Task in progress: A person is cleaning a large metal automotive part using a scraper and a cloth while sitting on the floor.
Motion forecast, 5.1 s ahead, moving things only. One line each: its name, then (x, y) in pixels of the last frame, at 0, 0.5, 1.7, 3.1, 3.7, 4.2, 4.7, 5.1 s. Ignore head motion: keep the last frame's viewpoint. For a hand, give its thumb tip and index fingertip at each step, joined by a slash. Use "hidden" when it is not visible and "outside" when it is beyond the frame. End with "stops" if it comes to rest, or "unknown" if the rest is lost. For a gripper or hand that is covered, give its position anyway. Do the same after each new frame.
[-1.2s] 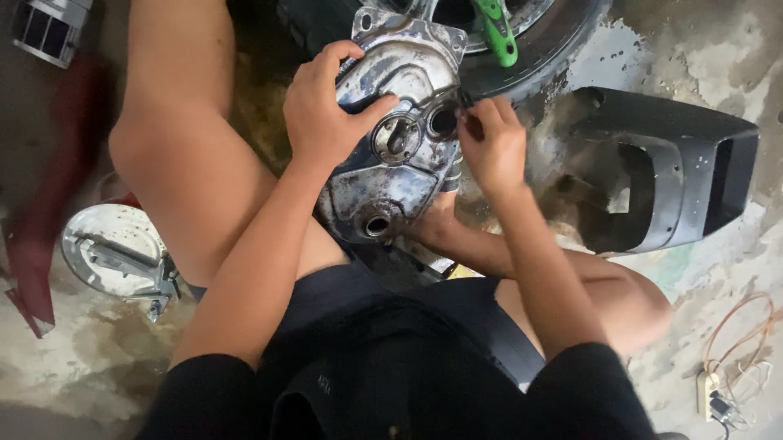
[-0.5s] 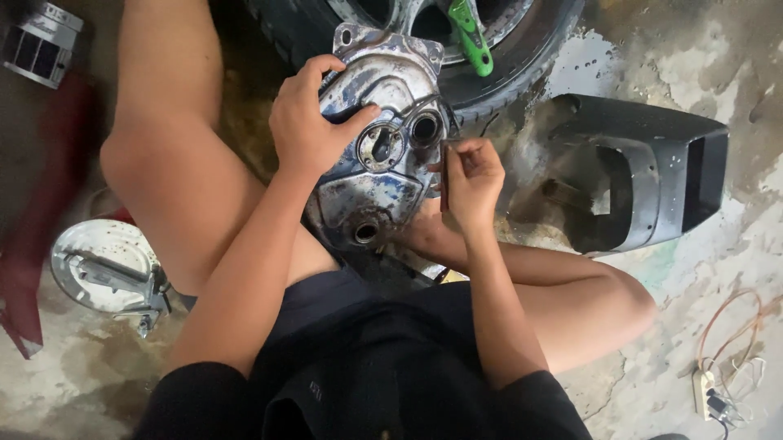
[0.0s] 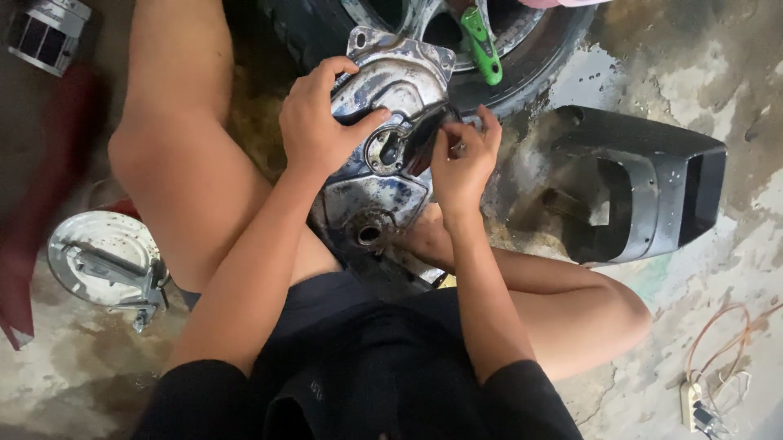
folded reddish-brown sandpaper: (428, 141) (424, 146) (443, 134) (426, 138) (431, 140) (462, 127) (435, 132) (428, 153)
right hand: (441, 136)/(446, 131) (423, 179)/(438, 124) (438, 136)/(441, 130) (435, 142)/(426, 123) (430, 141)/(423, 127) (448, 125)/(445, 114) (427, 132)/(425, 119) (433, 165)/(416, 135)

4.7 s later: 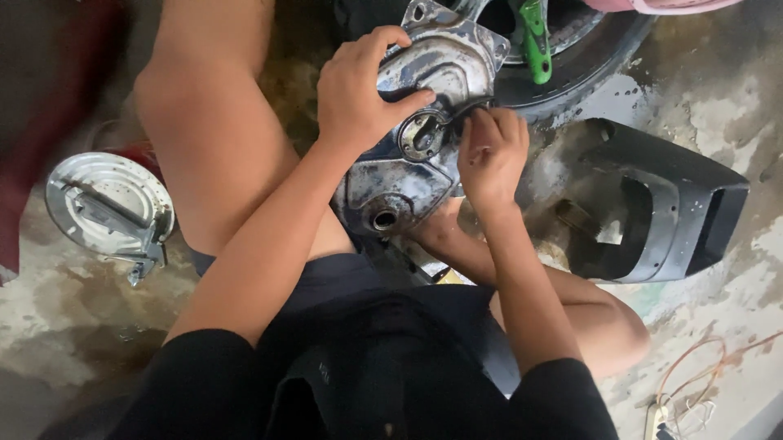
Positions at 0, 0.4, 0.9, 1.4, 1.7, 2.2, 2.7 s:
folded reddish-brown sandpaper: (478, 128) (466, 149) (465, 181) (470, 158) (468, 137) (483, 115) (499, 120)
right hand: (469, 126)/(471, 113) (469, 162)/(458, 127) (456, 183)/(471, 149) (447, 176)/(461, 148) (464, 165)/(458, 132) (492, 134)/(467, 120) (493, 146)/(488, 114)

